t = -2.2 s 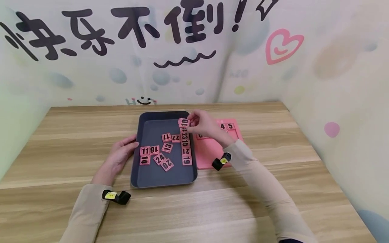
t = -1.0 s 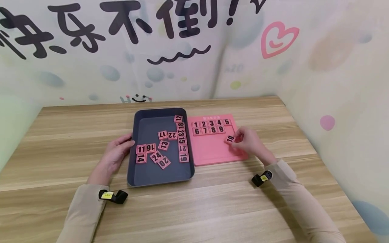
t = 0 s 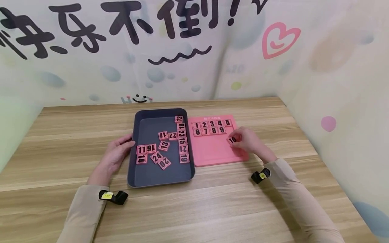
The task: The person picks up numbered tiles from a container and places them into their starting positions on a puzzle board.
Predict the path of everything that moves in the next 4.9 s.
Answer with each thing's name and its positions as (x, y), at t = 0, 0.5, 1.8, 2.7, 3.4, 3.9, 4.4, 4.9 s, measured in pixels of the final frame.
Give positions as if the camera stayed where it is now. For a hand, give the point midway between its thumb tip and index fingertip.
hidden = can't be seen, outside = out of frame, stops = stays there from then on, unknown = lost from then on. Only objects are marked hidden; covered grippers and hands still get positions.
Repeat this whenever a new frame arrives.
pink number 10 tile: (233, 140) (232, 138) (230, 129) stops
right hand: (229, 142) (230, 139) (231, 132) (174, 126) (152, 135) (142, 148) stops

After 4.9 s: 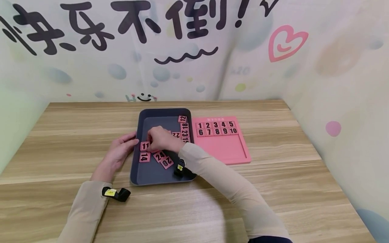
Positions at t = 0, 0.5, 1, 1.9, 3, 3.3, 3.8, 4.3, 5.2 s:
pink number 11 tile: (145, 146) (151, 139) (181, 135) (206, 142) (203, 140) stops
right hand: (147, 146) (154, 141) (184, 136) (208, 143) (205, 143) (205, 143) (203, 136) (178, 119) (177, 123)

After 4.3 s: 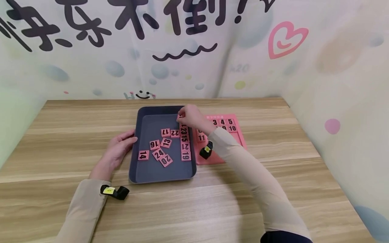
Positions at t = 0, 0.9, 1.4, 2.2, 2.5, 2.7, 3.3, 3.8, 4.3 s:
pink number 12 tile: (181, 117) hidden hidden hidden (173, 120) (173, 119) (173, 120) (179, 114) (209, 130)
right hand: (177, 117) (176, 121) (177, 115) (175, 115) (174, 115) (176, 116) (173, 120) (182, 118) (209, 134)

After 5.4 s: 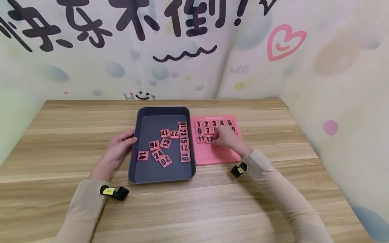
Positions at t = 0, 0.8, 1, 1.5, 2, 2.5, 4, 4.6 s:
pink number 13 tile: (165, 143) (165, 143) (165, 143) (165, 143) (165, 143) (165, 143) (167, 139) (191, 132)
right hand: (212, 144) (211, 142) (211, 142) (204, 135) (170, 139) (166, 143) (169, 141) (193, 135)

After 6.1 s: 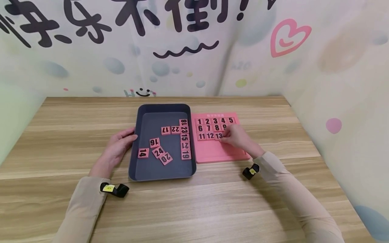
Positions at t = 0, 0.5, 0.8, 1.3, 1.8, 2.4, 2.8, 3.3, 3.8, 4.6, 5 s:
pink number 14 tile: (143, 153) (143, 153) (143, 153) (143, 153) (143, 153) (143, 153) (143, 153) (143, 154) (143, 151) (172, 142) (199, 140)
right hand: (220, 140) (221, 139) (216, 134) (185, 131) (156, 146) (145, 153) (145, 153) (145, 155) (146, 152) (176, 144) (202, 142)

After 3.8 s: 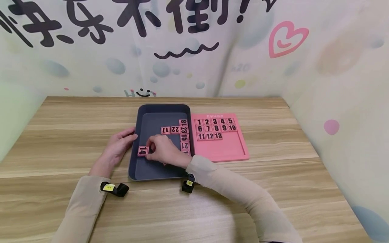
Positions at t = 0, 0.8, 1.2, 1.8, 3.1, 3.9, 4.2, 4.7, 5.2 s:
pink number 14 tile: (143, 151) (172, 142) (199, 140) (222, 147) (223, 144) (226, 135) (226, 135) (227, 135) hidden
right hand: (146, 152) (176, 144) (202, 142) (224, 148) (223, 147) (228, 136) (228, 137) (229, 133) (200, 127)

